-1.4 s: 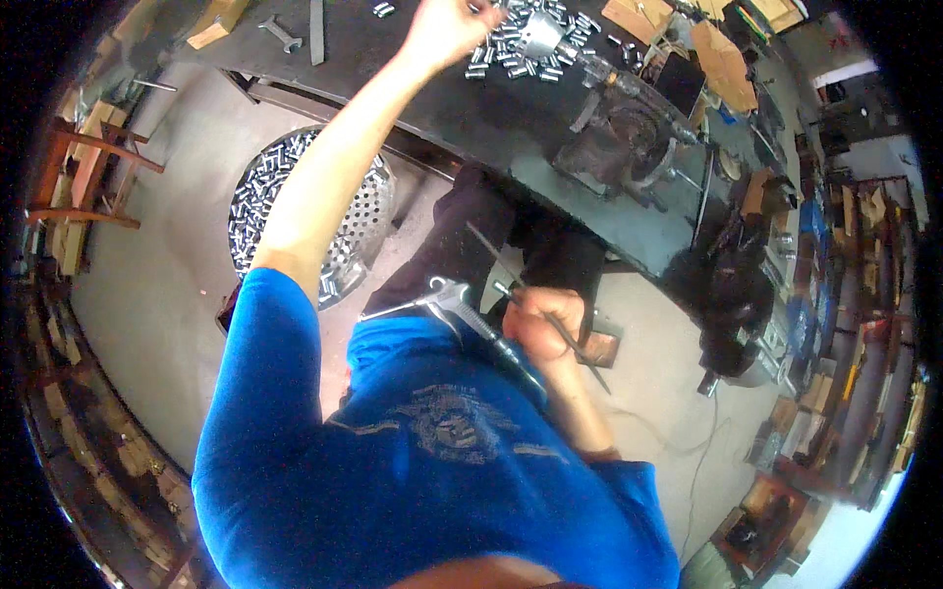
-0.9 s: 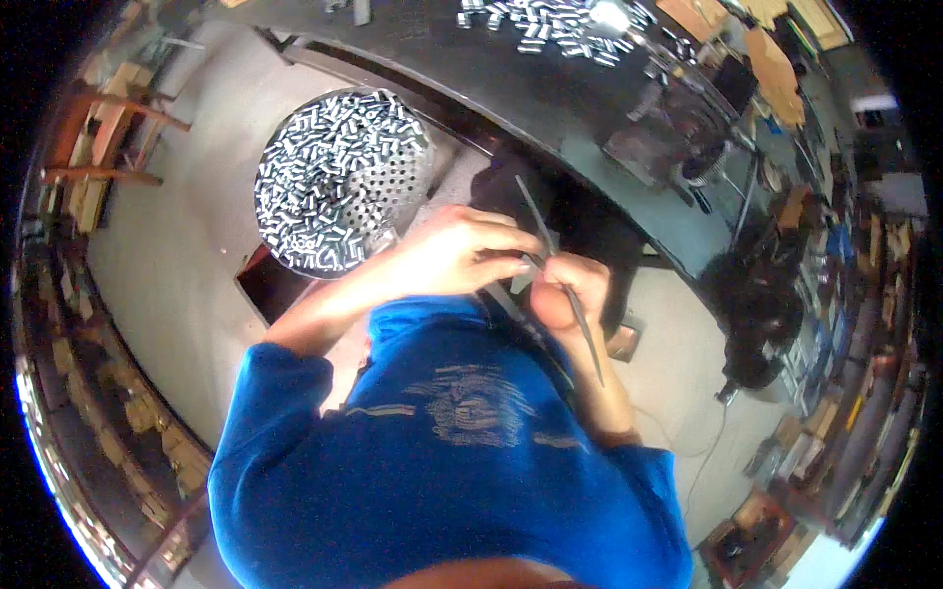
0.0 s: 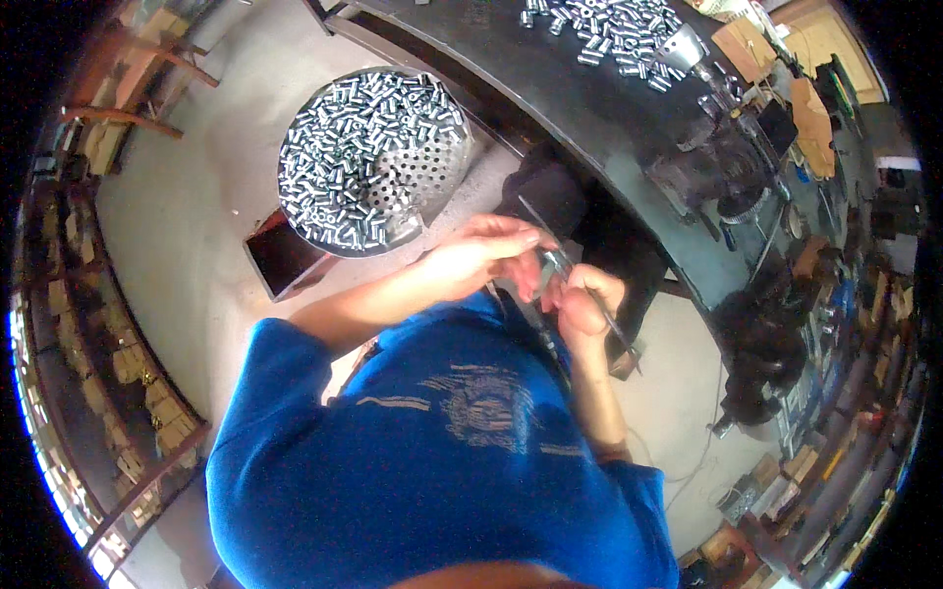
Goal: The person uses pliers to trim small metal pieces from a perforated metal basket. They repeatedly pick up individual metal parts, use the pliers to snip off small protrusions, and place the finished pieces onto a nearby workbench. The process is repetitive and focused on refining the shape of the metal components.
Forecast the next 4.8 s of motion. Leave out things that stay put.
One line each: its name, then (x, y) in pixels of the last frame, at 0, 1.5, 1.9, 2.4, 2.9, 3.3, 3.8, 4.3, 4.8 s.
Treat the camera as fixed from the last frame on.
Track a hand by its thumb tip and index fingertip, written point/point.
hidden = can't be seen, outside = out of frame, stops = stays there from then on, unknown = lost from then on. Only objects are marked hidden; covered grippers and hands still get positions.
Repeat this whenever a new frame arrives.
long thin round metal file: (581, 281) (568, 291) (564, 289) (558, 295) (577, 285) (578, 289) (590, 307) (583, 323) (585, 318)
small steel plug gauge: (560, 265) (536, 271) (528, 265) (531, 273) (550, 264) (551, 269) (561, 286) (552, 313) (546, 302)
small shiny metal sleeve: hidden (424, 192) (493, 241) (516, 263) (533, 245) (534, 244) (501, 205) (499, 212) (497, 222)
left hand: (532, 236)/(550, 250) (423, 203)/(429, 184) (492, 251)/(505, 236) (522, 259)/(527, 261) (489, 233)/(509, 221) (540, 261)/(549, 249) (507, 216)/(509, 205) (497, 219)/(506, 202) (486, 232)/(507, 215)
right hand: (561, 278)/(574, 307) (544, 296)/(564, 312) (532, 292)/(557, 303) (520, 309)/(545, 304) (549, 288)/(563, 299) (553, 287)/(556, 304) (557, 306)/(586, 324) (554, 333)/(581, 351) (550, 330)/(575, 334)

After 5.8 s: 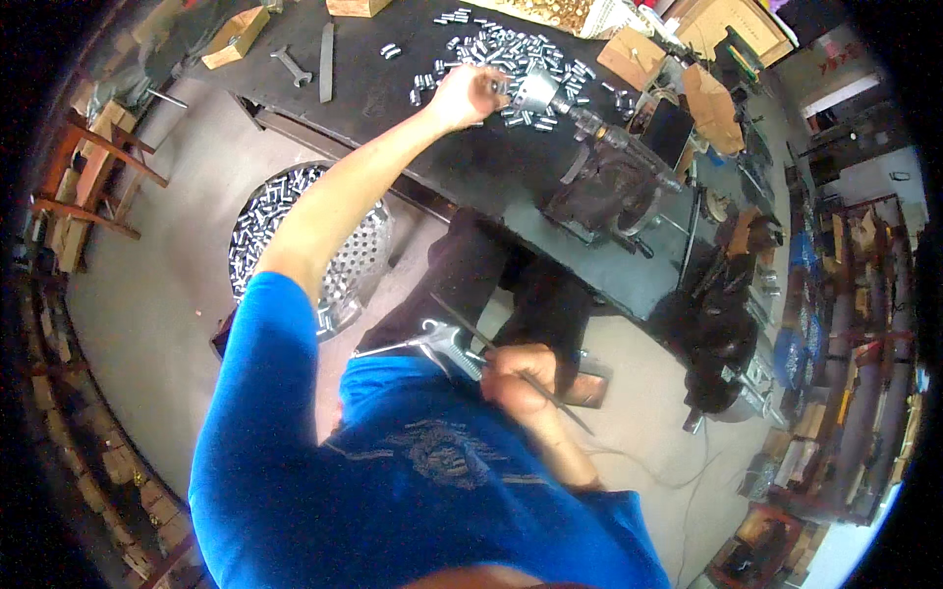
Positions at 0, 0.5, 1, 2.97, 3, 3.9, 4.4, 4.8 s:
long thin round metal file: (514, 365) (499, 368) (483, 363) (504, 362) (502, 365) (517, 342) (540, 357) (506, 357)
small steel plug gauge: (477, 358) (468, 363) (451, 359) (465, 355) (465, 361) (485, 334) (510, 342) (476, 347)
small shiny metal sleeve: hidden hidden hidden (412, 278) (411, 278) (440, 257) (506, 81) hidden
left hand: (501, 101)/(504, 87) (328, 205)/(337, 192) (312, 270)/(309, 268) (418, 291)/(424, 277) (413, 288)/(420, 272) (437, 262)/(445, 248) (513, 89)/(516, 83) (295, 251)/(302, 238)
right hand: (490, 380)/(514, 387) (475, 377)/(501, 385) (457, 371)/(485, 386) (477, 366)/(507, 380) (478, 375)/(509, 387) (497, 348)/(510, 368) (515, 359)/(537, 376) (487, 354)/(496, 376)

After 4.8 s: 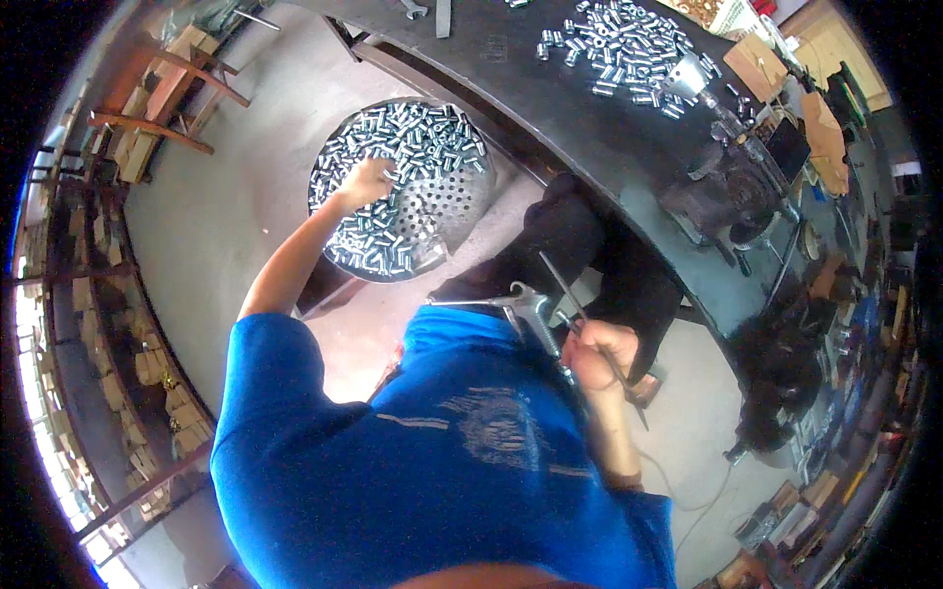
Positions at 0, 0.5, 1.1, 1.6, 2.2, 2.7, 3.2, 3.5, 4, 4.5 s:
long thin round metal file: (595, 339) (603, 340) (603, 339) (601, 338) (586, 335) (578, 325) (575, 322) (561, 332) (574, 325) (576, 359)
small steel plug gauge: (567, 321) (573, 320) (573, 320) (574, 321) (554, 316) (544, 294) (543, 290) (534, 300) (548, 297) (536, 338)
small shiny metal sleeve: hidden hidden hidden (386, 186) (492, 254) (504, 275) (510, 269) (519, 291) (524, 276) (505, 249)
left hand: (385, 184)/(395, 172) (386, 196)/(383, 192) (378, 196)/(377, 188) (387, 194)/(386, 191) (486, 258)/(504, 245) (497, 252)/(508, 266) (502, 252)/(517, 274) (519, 284)/(525, 282) (527, 289)/(538, 276) (499, 257)/(511, 242)
right hand: (577, 331)/(580, 356) (584, 333)/(589, 357) (577, 337)/(593, 355) (574, 337)/(593, 352) (555, 338)/(578, 347) (540, 329)/(574, 334) (536, 325)/(570, 334) (522, 333)/(554, 335) (541, 332)/(560, 333) (547, 367)/(574, 374)

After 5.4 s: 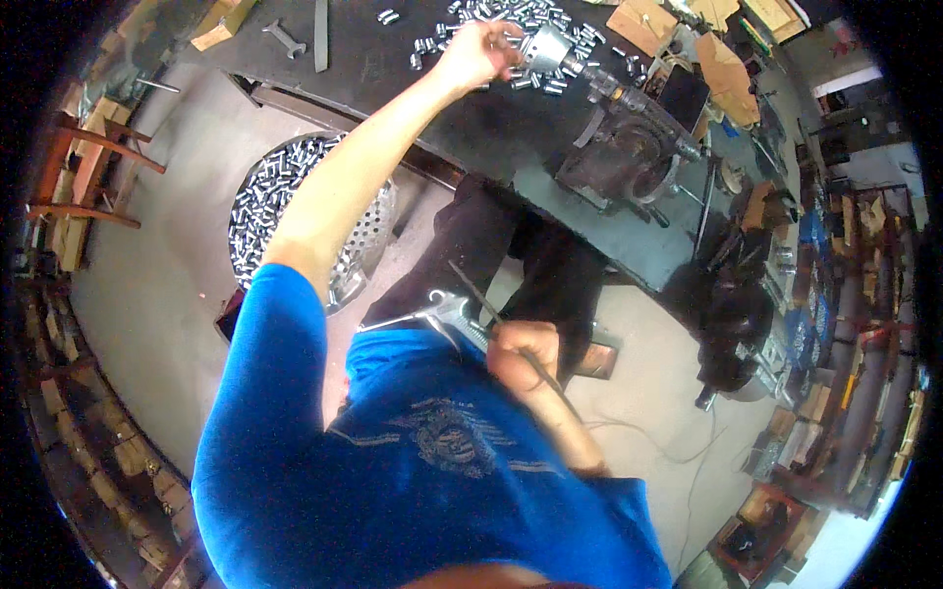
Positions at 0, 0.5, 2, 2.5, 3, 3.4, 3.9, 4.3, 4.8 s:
long thin round metal file: (520, 348) (511, 340) (494, 332) (493, 335) (501, 322) (489, 318) (494, 316) (510, 345) (494, 330)
small steel plug gauge: (480, 330) (476, 330) hidden hidden (462, 302) (460, 294) (463, 300) (473, 338) (457, 326)
small shiny metal sleeve: hidden hidden hidden hidden (434, 287) (447, 290) (446, 285) (420, 256) (423, 265)
left hand: (517, 56)/(522, 40) (316, 196)/(318, 188) (332, 245)/(324, 241) (343, 239)/(343, 232) (426, 264)/(440, 295) (446, 282)/(451, 287) (451, 294)/(457, 283) (422, 262)/(426, 247) (415, 272)/(424, 257)
right hand: (494, 356)/(514, 363) (489, 347)/(511, 353) (476, 350)/(494, 356) (467, 346)/(490, 352) (470, 337)/(498, 337) (454, 331)/(490, 332) (466, 327)/(482, 329) (489, 356)/(518, 367) (473, 354)/(496, 355)

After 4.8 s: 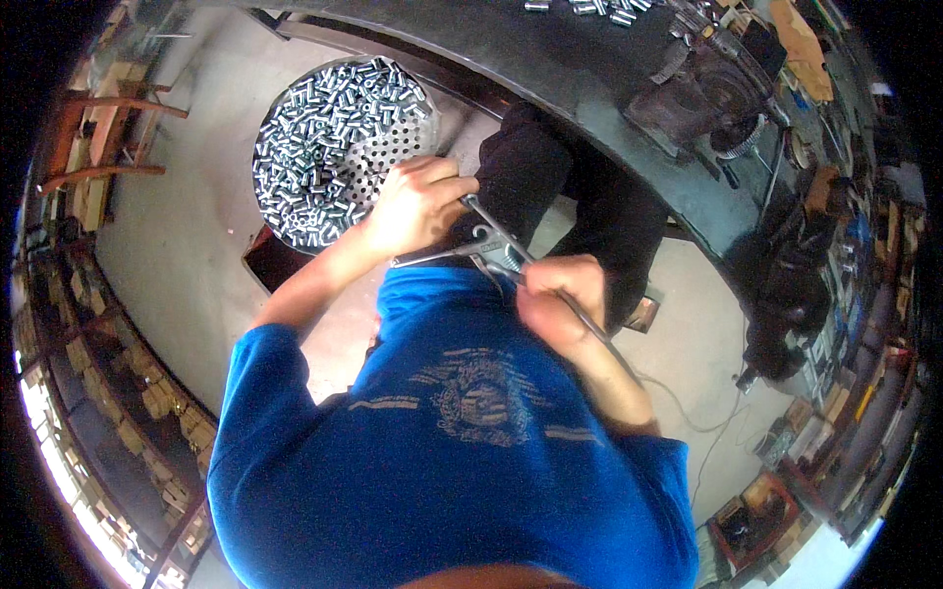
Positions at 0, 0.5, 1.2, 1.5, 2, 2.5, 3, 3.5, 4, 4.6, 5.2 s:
long thin round metal file: (548, 280) (521, 262) (515, 283) (534, 266) (530, 261) (515, 227) (576, 287) (571, 288) (546, 281) stops
small steel plug gauge: (505, 272) hidden hidden hidden hidden hidden hidden hidden hidden hidden (510, 241)
small shiny metal sleeve: (466, 199) (451, 197) (457, 190) (467, 190) (466, 195) (461, 207) (503, 55) outside hidden hidden hidden
small shiny metal sleeve: hidden hidden hidden hidden hidden hidden hidden hidden hidden (399, 135) (474, 230)
left hand: (457, 206)/(468, 189) (444, 201)/(453, 184) (451, 196)/(459, 182) (458, 196)/(475, 181) (461, 206)/(474, 188) (478, 211)/(496, 196) (506, 67)/(504, 45) outside (385, 129)/(379, 128) (411, 138)/(414, 135) (464, 198)/(480, 229)
right hand: (522, 305)/(548, 308) (491, 269)/(516, 280) (490, 289)/(510, 291) (499, 272)/(512, 283) (495, 266)/(520, 274) (491, 236)/(505, 247) (545, 296)/(561, 318) (545, 297)/(568, 311) (529, 285)/(541, 306) (526, 295)/(548, 301) (508, 291)/(550, 292)

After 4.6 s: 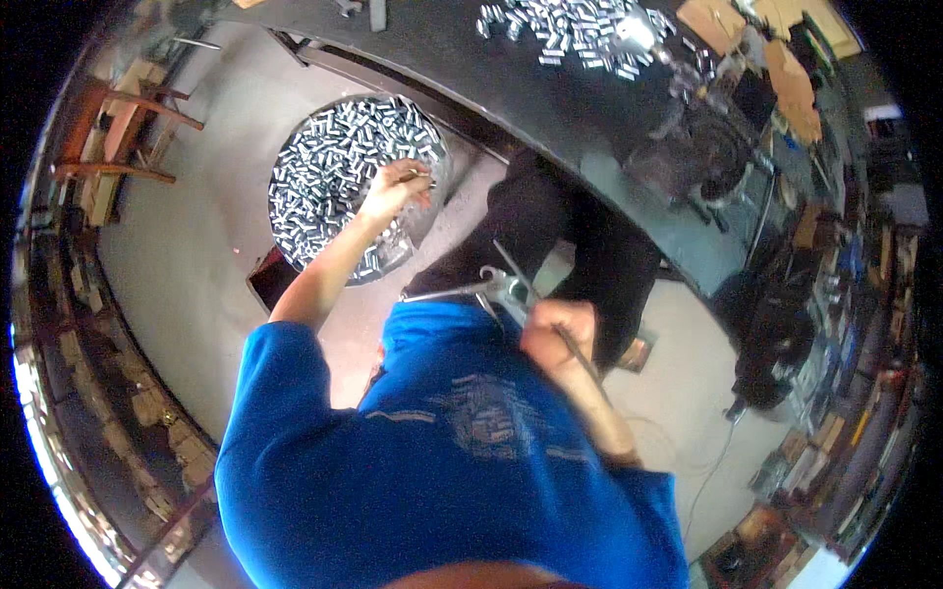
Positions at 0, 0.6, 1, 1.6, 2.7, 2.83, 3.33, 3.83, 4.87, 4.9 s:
long thin round metal file: (556, 324) (554, 318) (545, 320) (560, 344) (550, 328) (548, 330) (584, 319) (568, 321) (555, 311) (554, 312)
small steel plug gauge: hidden (516, 282) (516, 296) (518, 332) (508, 314) (503, 309) (546, 298) (533, 306) hidden hidden
small shiny metal sleeve: (414, 175) (484, 271) (502, 284) (464, 238) (468, 223) (476, 233) (532, 125) hidden hidden hidden
left hand: (425, 179)/(427, 176) (476, 241)/(489, 270) (502, 281)/(506, 277) (459, 245)/(469, 230) (464, 231)/(474, 215) (472, 242)/(484, 225) (530, 130)/(536, 114) (440, 88)/(439, 79) (436, 210)/(453, 217) (446, 220)/(465, 230)
right hand: (529, 332)/(549, 338) (514, 328)/(551, 330) (507, 329)/(541, 329) (536, 355)/(560, 368) (531, 344)/(552, 350) (515, 337)/(539, 340) (553, 326)/(574, 337) (545, 328)/(565, 342) (524, 315)/(550, 328) (523, 311)/(552, 326)

